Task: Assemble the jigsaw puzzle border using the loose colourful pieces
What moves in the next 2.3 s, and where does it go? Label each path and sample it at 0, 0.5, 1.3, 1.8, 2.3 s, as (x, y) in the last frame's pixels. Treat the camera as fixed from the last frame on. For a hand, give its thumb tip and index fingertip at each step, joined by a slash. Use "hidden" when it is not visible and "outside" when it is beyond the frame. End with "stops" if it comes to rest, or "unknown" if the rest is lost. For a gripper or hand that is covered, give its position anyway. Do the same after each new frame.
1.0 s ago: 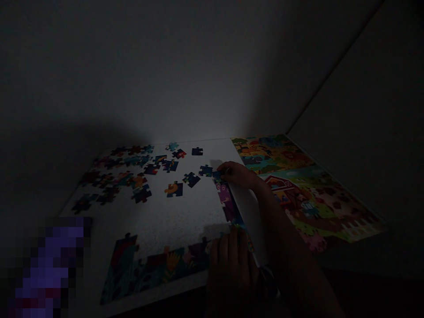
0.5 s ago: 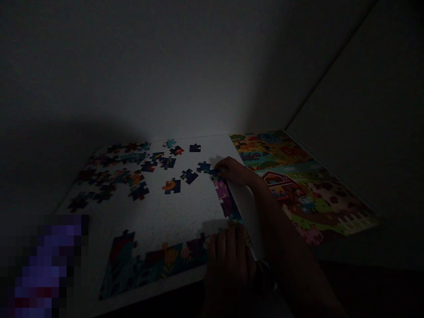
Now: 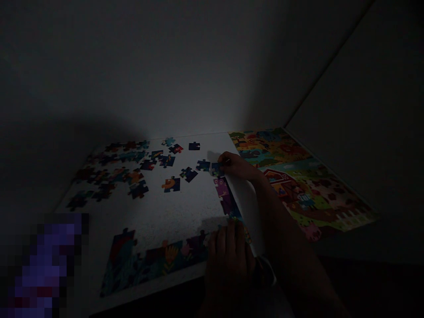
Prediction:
right hand: (220, 169)/(219, 164) (220, 169)/(215, 166) (218, 171)/(213, 168) (219, 174)/(213, 168) (217, 174)/(209, 168)

